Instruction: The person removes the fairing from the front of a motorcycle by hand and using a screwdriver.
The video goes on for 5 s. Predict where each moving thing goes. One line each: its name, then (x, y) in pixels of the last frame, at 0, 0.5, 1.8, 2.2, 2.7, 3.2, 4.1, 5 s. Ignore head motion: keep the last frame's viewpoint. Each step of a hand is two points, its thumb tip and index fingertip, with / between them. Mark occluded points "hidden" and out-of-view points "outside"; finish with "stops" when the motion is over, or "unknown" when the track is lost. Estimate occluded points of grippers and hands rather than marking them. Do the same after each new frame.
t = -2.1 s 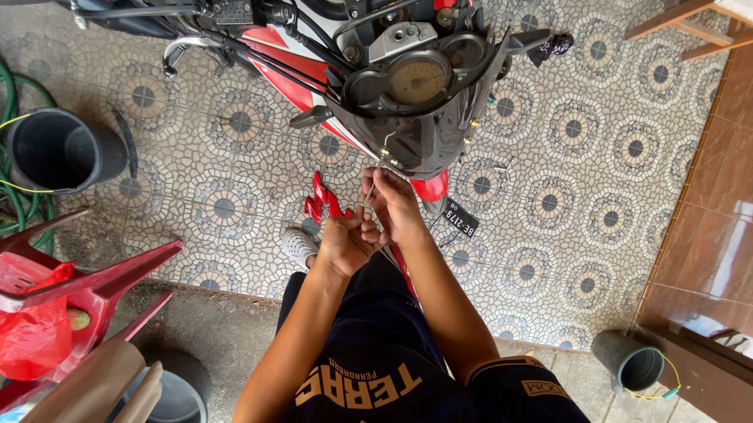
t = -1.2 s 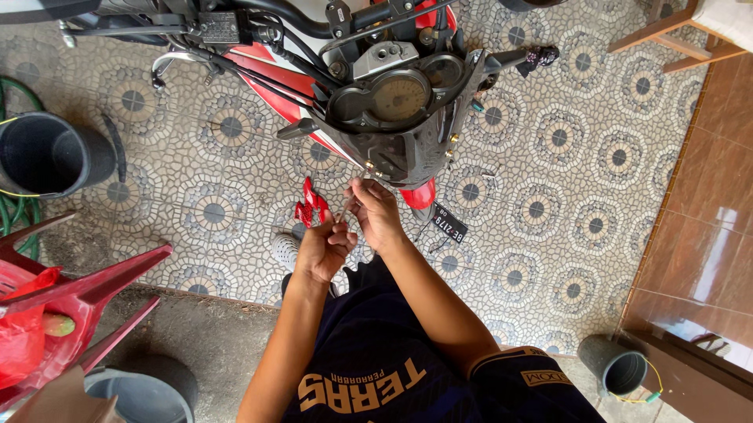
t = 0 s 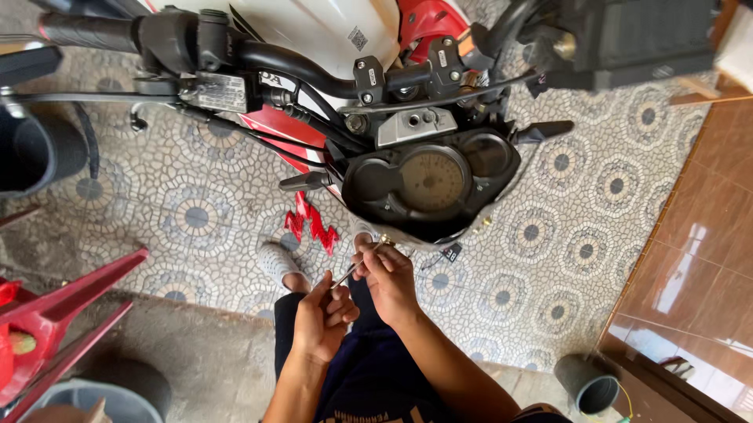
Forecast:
thin metal screwdriver: (352, 269) (350, 265) (359, 268) (359, 273) (358, 275) (357, 279) (354, 267) (357, 253)
left hand: (326, 272)/(335, 294) (324, 274)/(347, 301) (338, 284)/(349, 294) (334, 278)/(350, 292) (349, 286)/(362, 302) (342, 303)/(346, 302) (328, 283)/(344, 301) (348, 268)/(341, 258)
right hand: (369, 254)/(361, 249) (360, 246)/(349, 254) (372, 253)/(368, 253) (370, 247)/(372, 254) (370, 249)/(368, 254) (366, 250)/(362, 251) (366, 247)/(369, 254) (374, 236)/(359, 240)

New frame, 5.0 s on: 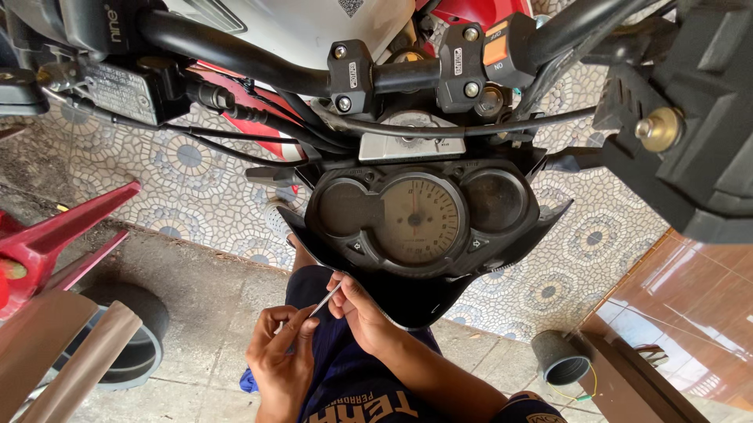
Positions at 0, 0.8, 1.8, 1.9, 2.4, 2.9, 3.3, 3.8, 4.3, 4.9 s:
thin metal screwdriver: (328, 297) (340, 309) (341, 303) (341, 308) (342, 303) (349, 301) (344, 315) (330, 297) (318, 285) (315, 287)
left hand: (315, 316)/(309, 303) (322, 340)/(326, 325) (325, 318)/(336, 321) (320, 322)/(334, 327) (315, 303)/(327, 308) (331, 310)/(348, 325) (345, 359)/(328, 337) (299, 301)/(316, 317) (292, 306)/(307, 325) (289, 306)/(302, 313)
right hand: (351, 279)/(334, 280) (357, 282)/(348, 271) (359, 287)/(352, 282) (358, 290)/(352, 286) (359, 292)/(349, 287) (354, 283)/(360, 290) (355, 279)/(361, 287) (341, 278)/(338, 274) (325, 266)/(326, 273) (323, 268)/(321, 269)

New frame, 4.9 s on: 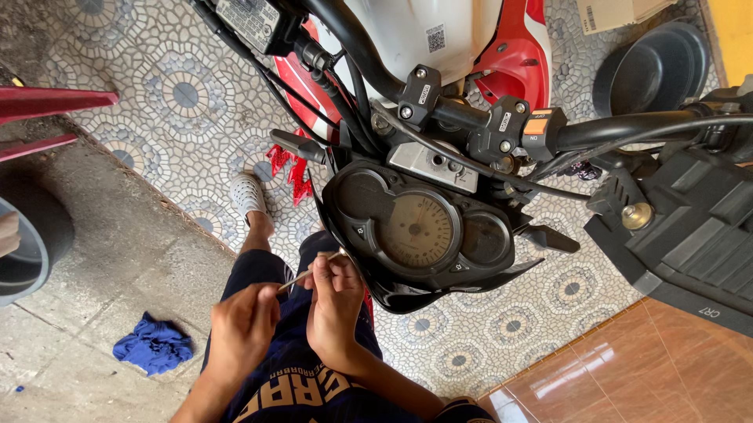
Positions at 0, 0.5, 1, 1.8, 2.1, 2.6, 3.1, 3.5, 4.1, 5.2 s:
thin metal screwdriver: (304, 276) (298, 278) (306, 275) (316, 296) (451, 343) (498, 320) (498, 320) (499, 327) (499, 337) (503, 342)
left hand: (269, 288)/(277, 298) (285, 294)/(284, 285) (277, 278)/(306, 277) (289, 297)/(295, 328) (414, 369)/(408, 363) (494, 330)/(495, 320) (493, 312)/(496, 310) (491, 302)/(491, 307) (484, 304)/(481, 312) (488, 313)/(488, 321)
right hand: (321, 260)/(318, 261) (319, 259)/(315, 265) (318, 260)/(311, 264) (325, 288)/(327, 292) (457, 350)/(445, 347) (504, 333)/(496, 329) (509, 324)/(501, 336) (510, 347)/(517, 340) (519, 375)/(527, 364) (525, 380)/(517, 370)

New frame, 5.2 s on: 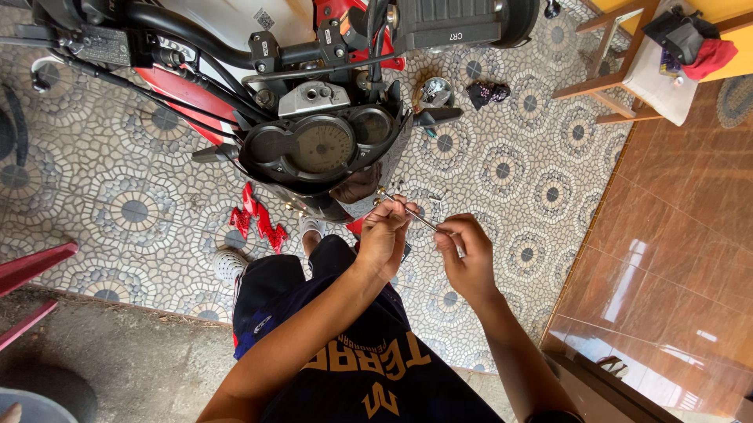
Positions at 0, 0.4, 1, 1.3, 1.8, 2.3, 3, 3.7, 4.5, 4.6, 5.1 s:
thin metal screwdriver: (418, 217) (418, 217) (419, 221) (419, 222) (420, 220) (414, 221) (411, 219) (411, 231) (399, 228) (399, 223) (398, 195)
left hand: (403, 205)/(402, 210) (401, 206)/(406, 202) (407, 206)/(412, 205) (407, 207)/(412, 211) (405, 207)/(411, 205) (401, 209)/(407, 199) (406, 211)/(405, 207) (255, 202)/(260, 185) (295, 210)/(279, 191) (300, 213)/(277, 196) (296, 197)/(284, 197)
right hand: (439, 232)/(437, 232) (435, 238)/(440, 237) (435, 247)/(435, 235) (438, 246)/(437, 233) (431, 242)/(431, 240) (439, 240)/(431, 228) (430, 240)/(423, 225) (423, 188)/(408, 190) (392, 191)/(390, 190) (393, 191)/(395, 186) (381, 186)/(380, 194)

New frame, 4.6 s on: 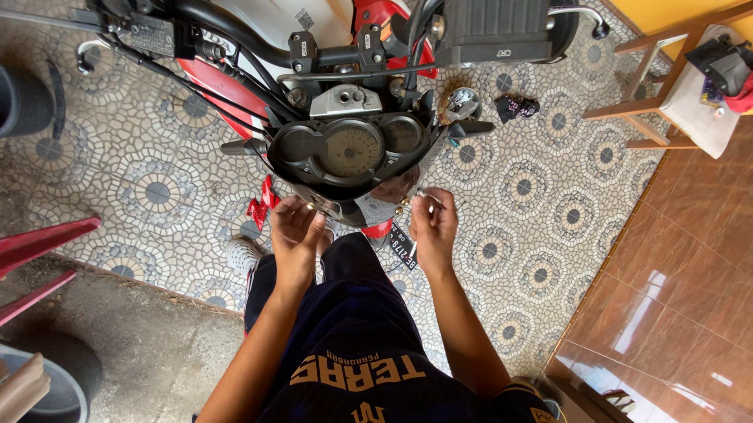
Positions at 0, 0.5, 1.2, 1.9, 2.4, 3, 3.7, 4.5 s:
thin metal screwdriver: (419, 233) (420, 204) (416, 220) (440, 226) (347, 273) (312, 282) (343, 238) (343, 240)
left hand: (322, 217)/(300, 199) (318, 201)/(306, 200) (305, 214)/(316, 213) (320, 209)/(324, 221) (330, 246)/(345, 269) (313, 289)/(318, 292) (344, 235)/(344, 241) (324, 262)/(319, 261)
right hand: (415, 200)/(417, 195) (402, 194)/(401, 202) (407, 209)/(407, 205) (425, 218)/(424, 224) (361, 246)/(351, 245) (339, 264)/(332, 273) (343, 254)/(334, 261) (340, 245)/(331, 243)

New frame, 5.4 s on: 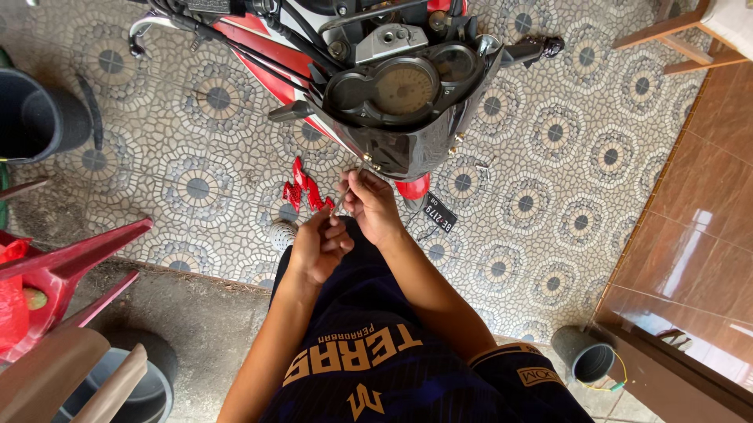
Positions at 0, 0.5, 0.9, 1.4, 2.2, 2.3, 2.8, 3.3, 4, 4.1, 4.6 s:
thin metal screwdriver: (342, 200) (337, 200) (334, 176) (331, 175) (322, 173) (325, 170) (328, 171) (333, 185) (335, 190) (337, 188) (330, 184)
left hand: (323, 204)/(334, 219) (325, 206)/(331, 229) (307, 191)/(317, 208) (319, 180)/(327, 195) (297, 176)/(316, 189) (295, 178)/(319, 188) (311, 183)/(328, 194) (315, 201)/(321, 192) (317, 206)/(333, 212) (320, 204)/(329, 210) (309, 186)/(332, 202)
right hand: (354, 174)/(345, 175) (354, 172)/(343, 172) (343, 151)/(339, 153) (343, 155)/(334, 165) (340, 148)/(333, 152) (340, 143)/(334, 147) (346, 147)/(340, 151) (347, 158)/(340, 161) (346, 158)/(344, 163) (344, 155)/(347, 164) (347, 153)/(344, 155)

